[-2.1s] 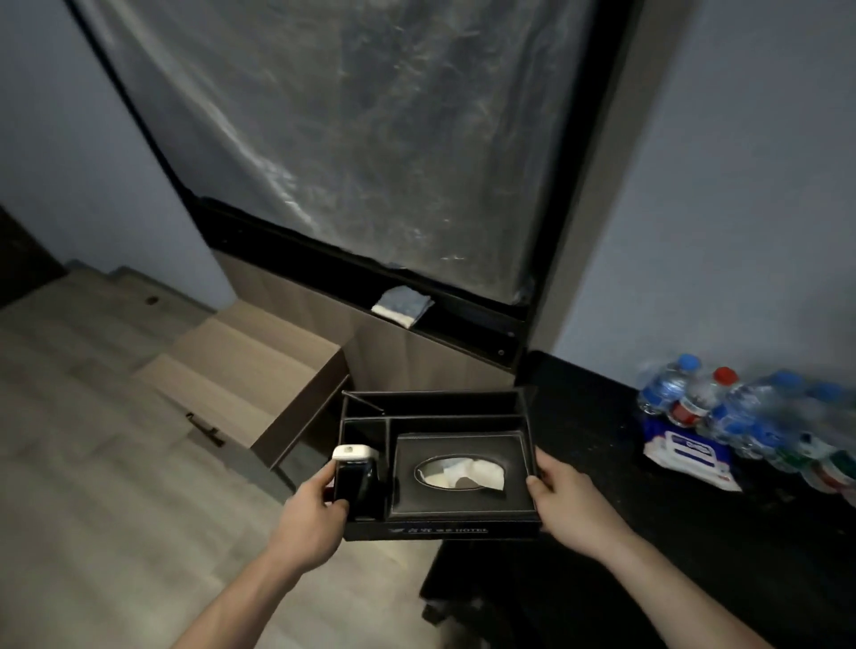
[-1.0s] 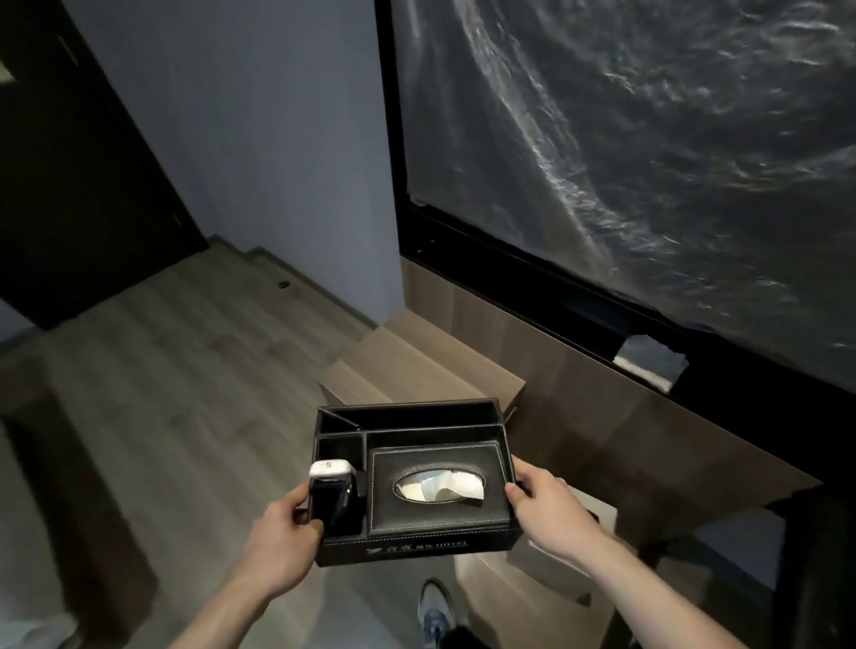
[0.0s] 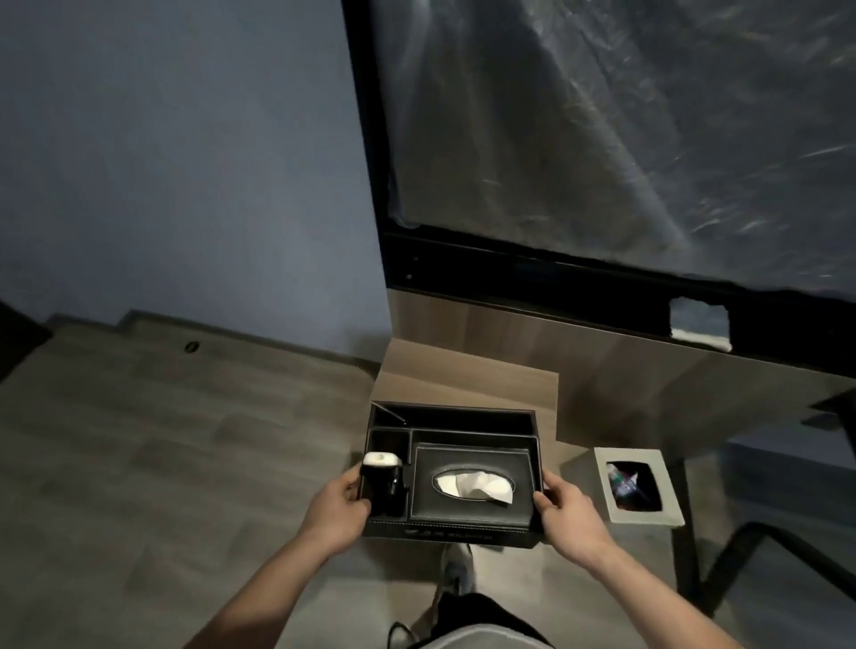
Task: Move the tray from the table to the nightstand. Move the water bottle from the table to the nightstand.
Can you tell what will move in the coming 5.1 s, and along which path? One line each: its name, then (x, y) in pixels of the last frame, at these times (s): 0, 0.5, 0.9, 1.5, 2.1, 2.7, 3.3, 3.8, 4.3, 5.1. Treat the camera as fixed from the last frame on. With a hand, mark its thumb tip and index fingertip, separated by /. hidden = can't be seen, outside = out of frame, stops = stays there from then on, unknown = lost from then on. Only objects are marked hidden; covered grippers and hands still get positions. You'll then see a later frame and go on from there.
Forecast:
black leather tray with tissue box: (452, 475) (440, 438) (434, 422) (433, 385) (435, 368) stops
left hand: (360, 513)/(380, 471) (369, 441)/(380, 428) (365, 415)/(380, 405) (375, 388)/(377, 382) (364, 391)/(376, 377) (467, 410)/(491, 378) (817, 630)/(836, 555) outside outside outside
right hand: (538, 495)/(519, 468) (510, 465)/(492, 431) (486, 453)/(474, 425) (471, 412)/(479, 388) (453, 408)/(463, 388) (569, 472)/(595, 432) outside outside outside outside

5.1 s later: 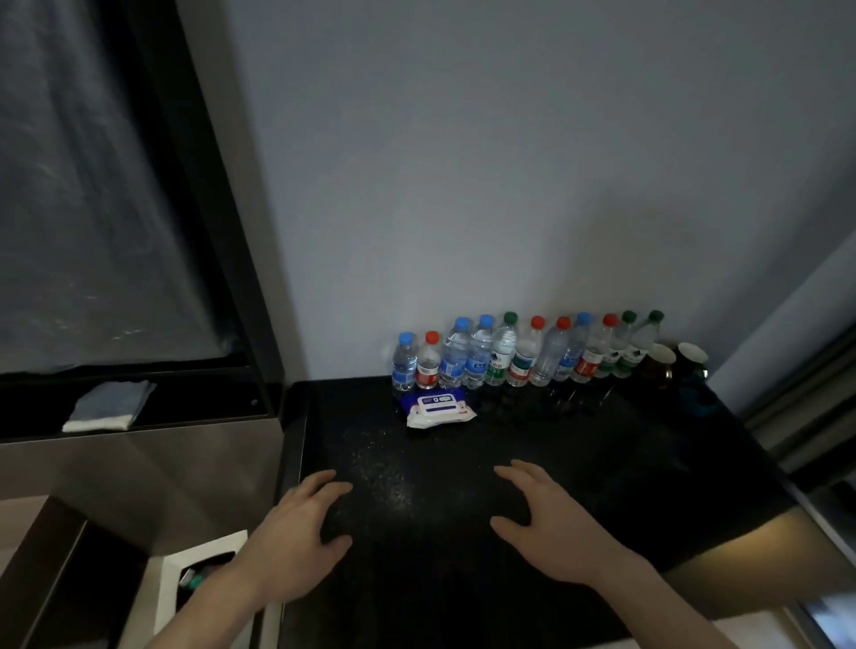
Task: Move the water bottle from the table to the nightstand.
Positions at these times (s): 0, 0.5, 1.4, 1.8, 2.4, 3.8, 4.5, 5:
small blue-capped water bottle: (404, 364) (404, 364) (408, 367) (396, 366) (357, 527) outside outside outside
small red-capped water bottle: (428, 361) (428, 361) (423, 362) (429, 354) (433, 477) outside outside outside
left hand: (352, 535)/(352, 476) (397, 428)/(396, 389) (409, 364)/(410, 342) (405, 358)/(404, 341) (375, 509)/(362, 480) outside outside outside
right hand: (489, 518)/(494, 461) (470, 420)/(470, 380) (434, 361)/(425, 345) (446, 350)/(433, 334) (439, 463)/(421, 434) outside outside outside

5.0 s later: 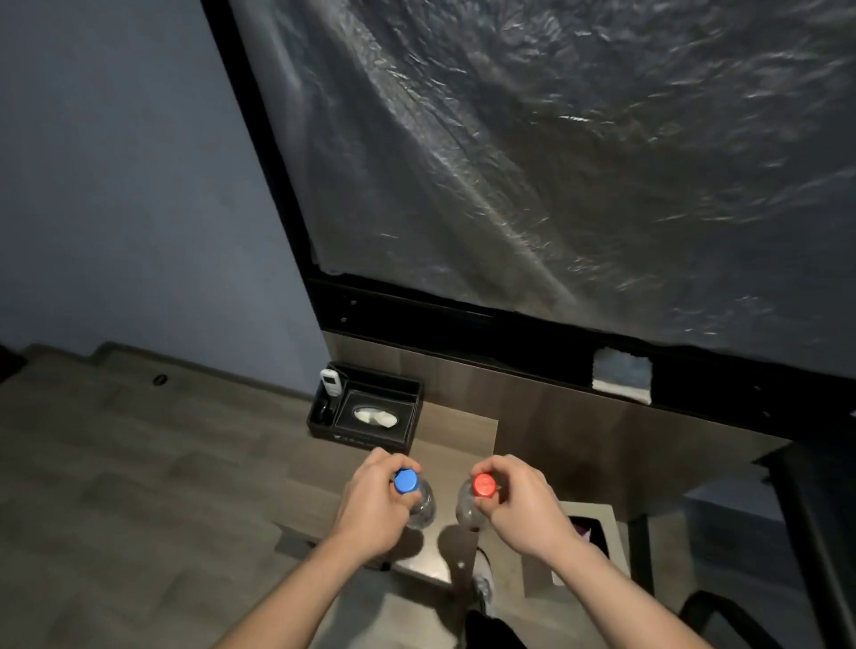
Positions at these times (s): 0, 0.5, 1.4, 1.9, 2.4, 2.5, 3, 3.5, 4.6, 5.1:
small blue-capped water bottle: (415, 498) (437, 429) (433, 402) stops
small red-capped water bottle: (475, 500) (473, 432) (454, 405) stops
left hand: (416, 497)/(422, 477) (441, 418)/(445, 406) (440, 386)/(438, 379) (422, 430)/(425, 405) (486, 451)/(499, 402) (526, 471)/(539, 415) outside outside outside outside
right hand: (477, 500)/(472, 479) (475, 418)/(470, 411) (452, 392)/(452, 384) (496, 429)/(493, 403) (580, 486)/(600, 441) (636, 519)/(659, 470) outside outside outside outside

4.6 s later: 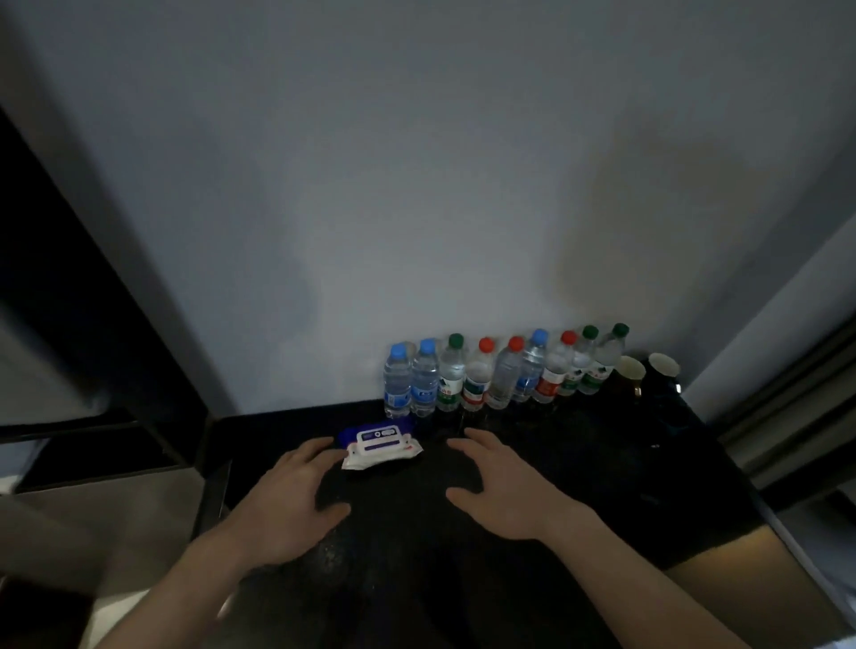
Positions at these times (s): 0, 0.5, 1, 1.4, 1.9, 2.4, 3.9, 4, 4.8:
tall blue-capped water bottle: (397, 381) (397, 381) (405, 381) (402, 387) (423, 393) (393, 575) outside outside outside
tall blue-capped water bottle: (425, 377) (425, 377) (422, 378) (425, 386) (467, 391) (454, 548) outside outside outside
left hand: (349, 507)/(349, 445) (411, 406)/(405, 370) (407, 372)/(401, 343) (404, 367)/(403, 353) (428, 369)/(424, 349) (401, 561)/(387, 514) unknown
right hand: (446, 490)/(447, 433) (461, 394)/(454, 358) (431, 374)/(420, 345) (440, 377)/(427, 359) (480, 362)/(468, 337) (460, 540)/(439, 505) outside outside outside

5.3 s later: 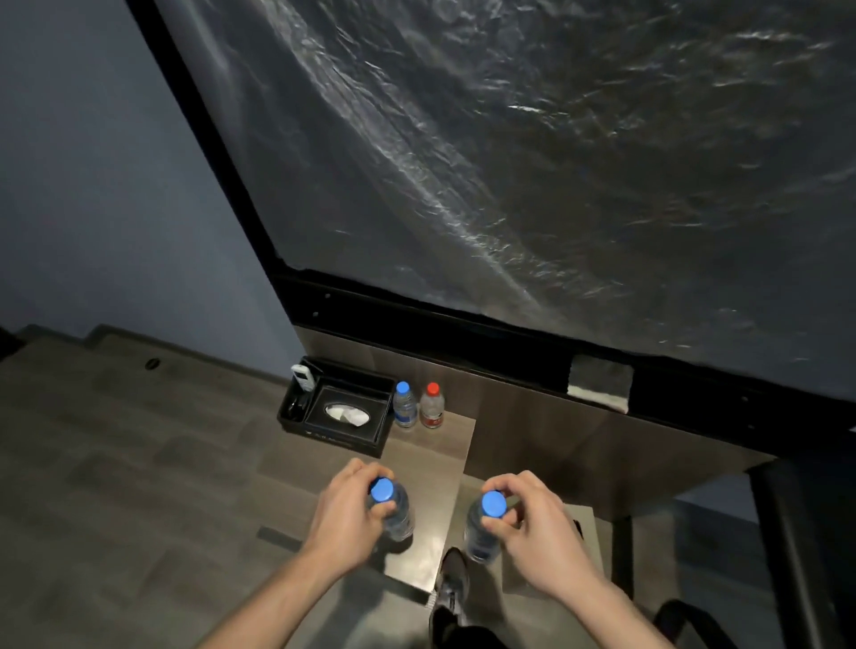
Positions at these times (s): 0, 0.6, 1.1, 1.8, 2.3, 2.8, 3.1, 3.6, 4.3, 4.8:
tall blue-capped water bottle: (392, 510) (406, 428) (405, 415) (398, 421) stops
tall blue-capped water bottle: (486, 526) (462, 454) (445, 438) (420, 421) stops
left hand: (388, 505)/(395, 483) (402, 421)/(403, 407) (395, 406)/(400, 392) (390, 425)/(398, 405) (368, 454)/(381, 429) (378, 501)/(398, 461) (554, 613)/(579, 550) outside outside outside
right hand: (484, 521)/(483, 505) (465, 441)/(458, 428) (446, 424)/(437, 413) (426, 411)/(417, 394) (431, 460)/(428, 440) (482, 545)/(510, 508) outside outside outside outside

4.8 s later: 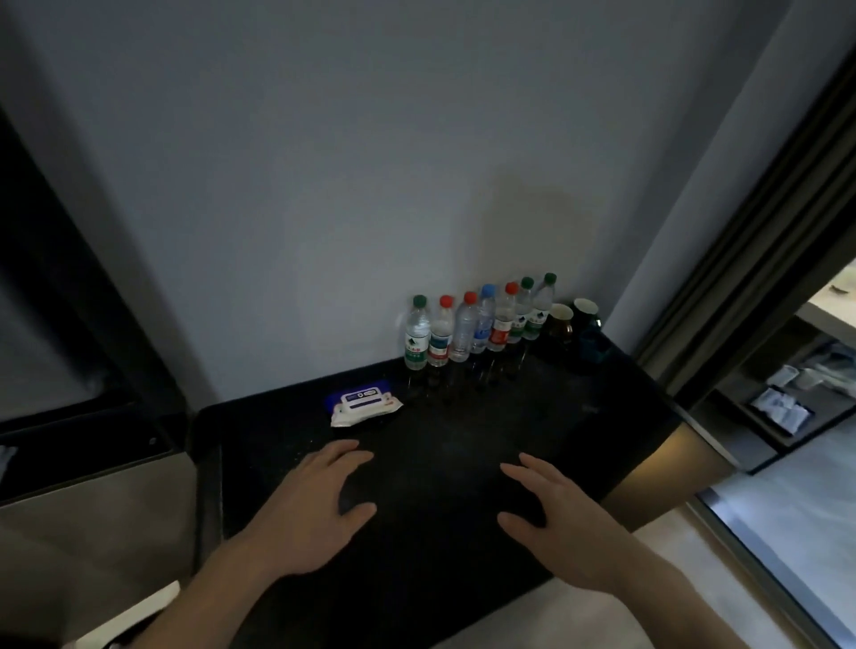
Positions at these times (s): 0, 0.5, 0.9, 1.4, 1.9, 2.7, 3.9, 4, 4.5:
green-capped water bottle: (417, 333) (417, 333) (417, 333) (417, 333) (423, 336) (462, 417) outside outside outside
red-capped bottle with dark label: (441, 332) (441, 332) (441, 332) (441, 332) (440, 332) (511, 391) outside outside outside
left hand: (376, 500)/(374, 443) (408, 462)/(387, 416) (428, 389)/(413, 358) (440, 326)/(427, 310) (429, 321)/(426, 306) (480, 382)/(476, 368) outside outside unknown
right hand: (496, 512)/(500, 455) (536, 412)/(522, 376) (521, 369)/(511, 343) (480, 321)/(473, 311) (456, 317)/(449, 310) (515, 368)/(514, 357) outside outside outside

